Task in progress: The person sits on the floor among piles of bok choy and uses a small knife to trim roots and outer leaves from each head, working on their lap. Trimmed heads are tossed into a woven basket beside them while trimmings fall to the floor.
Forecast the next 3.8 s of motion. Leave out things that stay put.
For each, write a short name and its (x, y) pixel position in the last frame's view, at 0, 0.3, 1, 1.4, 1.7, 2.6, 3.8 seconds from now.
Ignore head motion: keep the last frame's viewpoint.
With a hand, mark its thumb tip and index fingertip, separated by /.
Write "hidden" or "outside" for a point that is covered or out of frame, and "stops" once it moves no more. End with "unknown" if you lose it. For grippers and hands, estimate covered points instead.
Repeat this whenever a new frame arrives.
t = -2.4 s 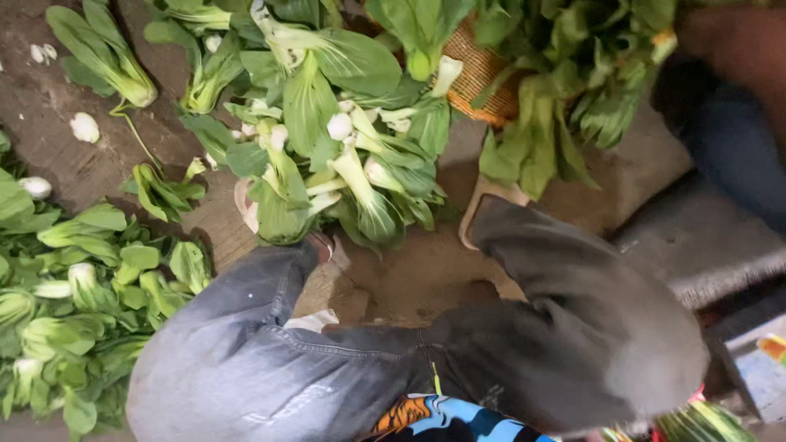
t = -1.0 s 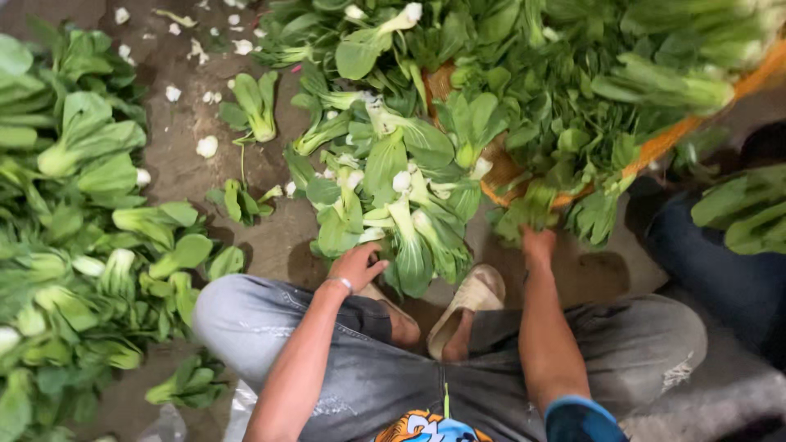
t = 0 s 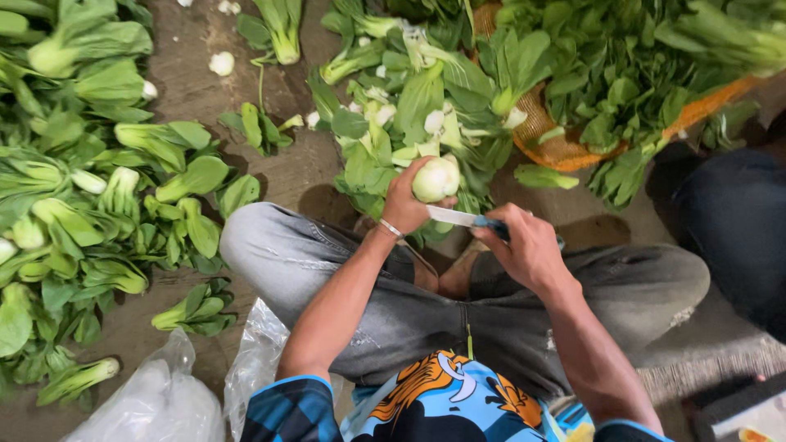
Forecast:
small knife with blue handle: (476, 221) (464, 218) (488, 213) hidden hidden (491, 195) (517, 186)
bok choy head: (435, 180) (443, 196) (446, 214) (437, 212) (461, 227) hidden hidden
left hand: (456, 203)/(437, 162) (448, 222)/(442, 173) (451, 235)/(451, 192) (449, 234)/(443, 188) (463, 175)/(453, 165) (407, 203)/(403, 195) (439, 228)/(429, 215)
right hand: (479, 234)/(493, 220) (465, 232)/(479, 217) (481, 224)/(495, 214) (538, 173)/(546, 166) (524, 184)/(515, 181) (481, 188)/(476, 190) (512, 186)/(514, 185)

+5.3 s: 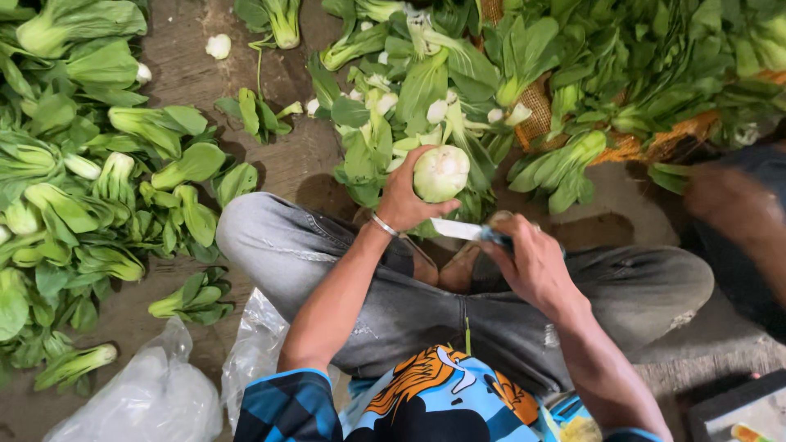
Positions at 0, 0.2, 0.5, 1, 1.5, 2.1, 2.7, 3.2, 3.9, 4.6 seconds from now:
small knife with blue handle: (481, 233) (462, 219) (456, 217) (478, 199) (518, 128) (480, 170) (527, 163) (478, 198) (477, 192) (476, 185)
bok choy head: (441, 174) (440, 182) (436, 186) (438, 205) (431, 221) (448, 216) (390, 160) hidden hidden hidden
bok choy head: hidden hidden hidden hidden hidden hidden hidden hidden (520, 28) (444, 163)
left hand: (457, 205)/(434, 148) (454, 217)/(433, 155) (450, 221)/(431, 159) (450, 230)/(431, 174) (446, 251)/(419, 188) (458, 244)/(443, 189) (326, 124)/(341, 131) (266, 141)/(267, 131) (363, 168)/(344, 143) (460, 188)/(431, 135)
right hand: (487, 247)/(500, 229) (466, 234)/(481, 217) (460, 231)/(474, 215) (472, 215)/(488, 201) (524, 158)/(530, 148) (477, 178)/(491, 156) (511, 177)/(509, 176) (467, 198)/(475, 192) (509, 87)/(500, 48) (463, 198)/(462, 184)

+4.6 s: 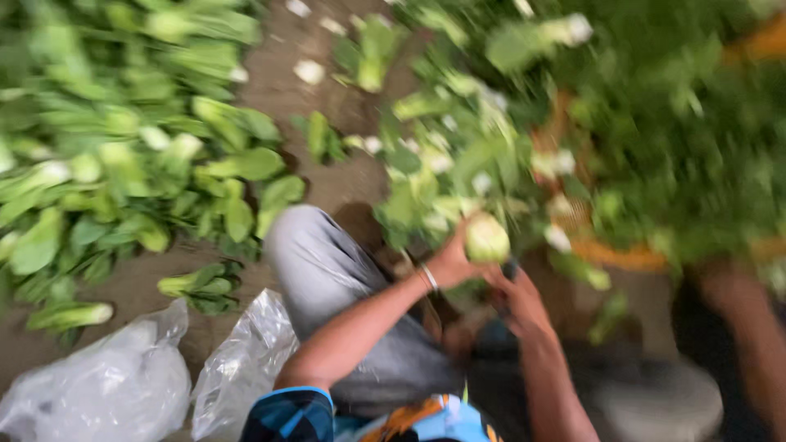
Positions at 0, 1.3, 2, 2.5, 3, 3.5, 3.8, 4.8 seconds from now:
small knife with blue handle: (508, 268) (500, 321) (552, 290) (547, 270) (543, 254) (607, 161) (616, 179) (486, 317)
bok choy head: (485, 239) (465, 306) (472, 307) (415, 217) hidden hidden hidden hidden
bok choy head: hidden hidden hidden hidden hidden (617, 131) (588, 141) (467, 282)
left hand: (495, 267)/(480, 210) (465, 326)/(468, 281) (473, 330)/(475, 261) (363, 179)/(385, 180) (351, 201)/(343, 190) (382, 215)/(370, 188) (435, 229)/(428, 210) (469, 302)/(467, 263)
right hand: (493, 276)/(494, 262) (490, 333)/(510, 322) (554, 294)/(562, 299) (546, 273)/(538, 273) (533, 248)/(539, 251) (602, 161)/(609, 156) (596, 170)/(598, 173) (480, 330)/(501, 318)

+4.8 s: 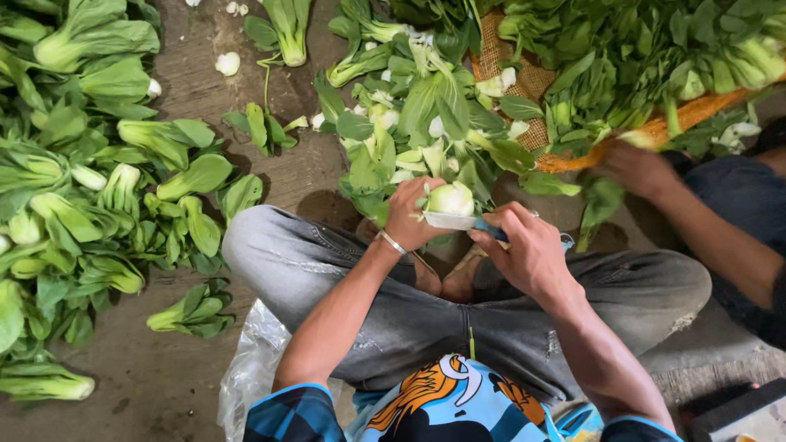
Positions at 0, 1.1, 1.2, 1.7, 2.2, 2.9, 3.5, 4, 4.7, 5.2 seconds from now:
small knife with blue handle: (475, 223) (530, 188) (530, 199) (529, 228) (503, 182) (584, 104) (549, 166) (506, 242) (452, 232) (532, 211)
bok choy head: (450, 203) (451, 230) (450, 203) (384, 157) hidden hidden hidden hidden hidden hidden
bok choy head: hidden hidden hidden hidden hidden (559, 41) (532, 118) (418, 174) (433, 210) (437, 217)
left hand: (457, 222)/(444, 183) (462, 246)/(449, 209) (464, 214)/(448, 185) (309, 142)/(331, 125) (327, 191)/(321, 180) (382, 196)/(364, 172) (452, 194)/(450, 177) (436, 194)/(405, 153) (449, 226)/(429, 193) (455, 228)/(438, 196)
right hand: (473, 237)/(490, 220) (531, 194)/(545, 190) (516, 203)/(511, 198) (535, 188)/(526, 192) (489, 171)/(487, 175) (550, 81)/(552, 78) (517, 175)/(537, 135) (494, 255)/(501, 232) (451, 248)/(465, 230) (526, 216)/(541, 214)

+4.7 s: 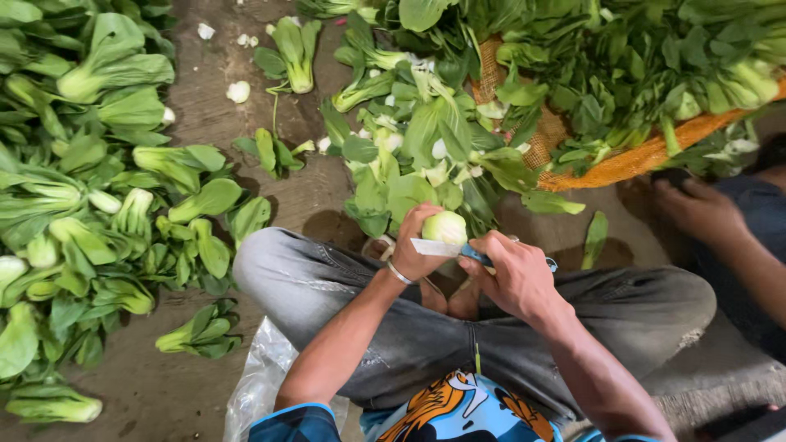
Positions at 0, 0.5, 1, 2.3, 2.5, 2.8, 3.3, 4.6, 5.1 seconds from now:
small knife with blue handle: (463, 250) (539, 228) hidden (559, 143) (534, 218) (513, 230) (479, 251) (530, 224) (542, 93)
bok choy head: (443, 230) (447, 235) (190, 55) hidden hidden hidden hidden hidden hidden
bok choy head: hidden hidden hidden (536, 126) (494, 163) (428, 194) (458, 229) (126, 58) hidden
left hand: (459, 245)/(439, 213) (465, 246)/(447, 215) (147, 159)/(175, 126) (429, 200)/(427, 196) (442, 191)/(463, 200) (451, 210)/(426, 182) (467, 244)/(457, 216) (120, 208)/(151, 155) (289, 167)/(288, 167)
right hand: (463, 267)/(475, 249) (533, 233)/(548, 231) (501, 249)/(509, 246) (540, 146)/(543, 149) (514, 219)/(516, 207) (474, 321)/(483, 288) (476, 263)/(489, 247) (517, 216)/(513, 223) (532, 99)/(544, 72)

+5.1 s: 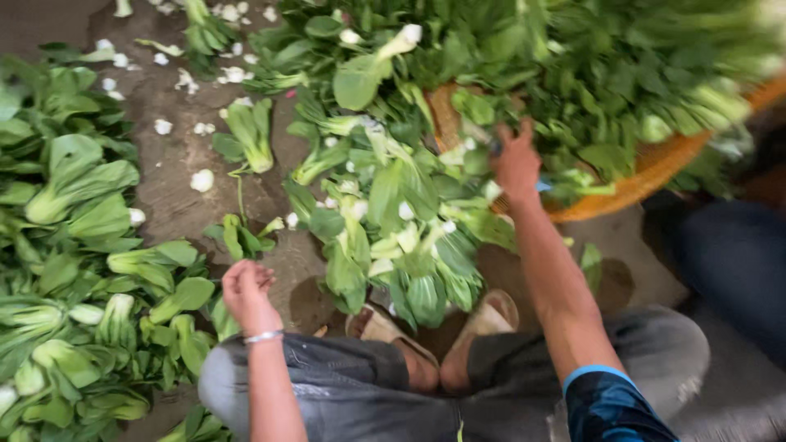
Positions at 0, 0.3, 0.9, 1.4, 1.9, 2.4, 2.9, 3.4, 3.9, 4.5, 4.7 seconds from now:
small knife with blue handle: (497, 146) (507, 113) (475, 336) (454, 354) (433, 364) (467, 341) (267, 402) (476, 185) (493, 210) (451, 338) (446, 352)
bok choy head: hidden (488, 153) (417, 268) (416, 268) (435, 287) (462, 298) (161, 324) (108, 306) stops
bok choy head: hidden hidden hidden hidden hidden hidden hidden (487, 141) (458, 222) (413, 306) (425, 326)
left hand: (250, 267)/(250, 265) (302, 246)/(291, 240) (394, 278)/(423, 269) (423, 318)/(399, 296) (438, 353)/(418, 329) (452, 356)/(446, 325) (426, 395)/(424, 375) (431, 370)/(419, 338) (423, 299)/(431, 296) (435, 330)/(413, 297) (437, 347)/(423, 320)
right hand: (488, 153)/(495, 125) (503, 114)/(506, 106) (464, 339)/(459, 323) (457, 360)/(470, 343) (430, 382)/(447, 358) (452, 356)/(458, 317) (278, 435)/(249, 377) (464, 190)/(476, 146) (469, 232)/(465, 210) (456, 354)/(470, 331) (448, 369)/(461, 348)

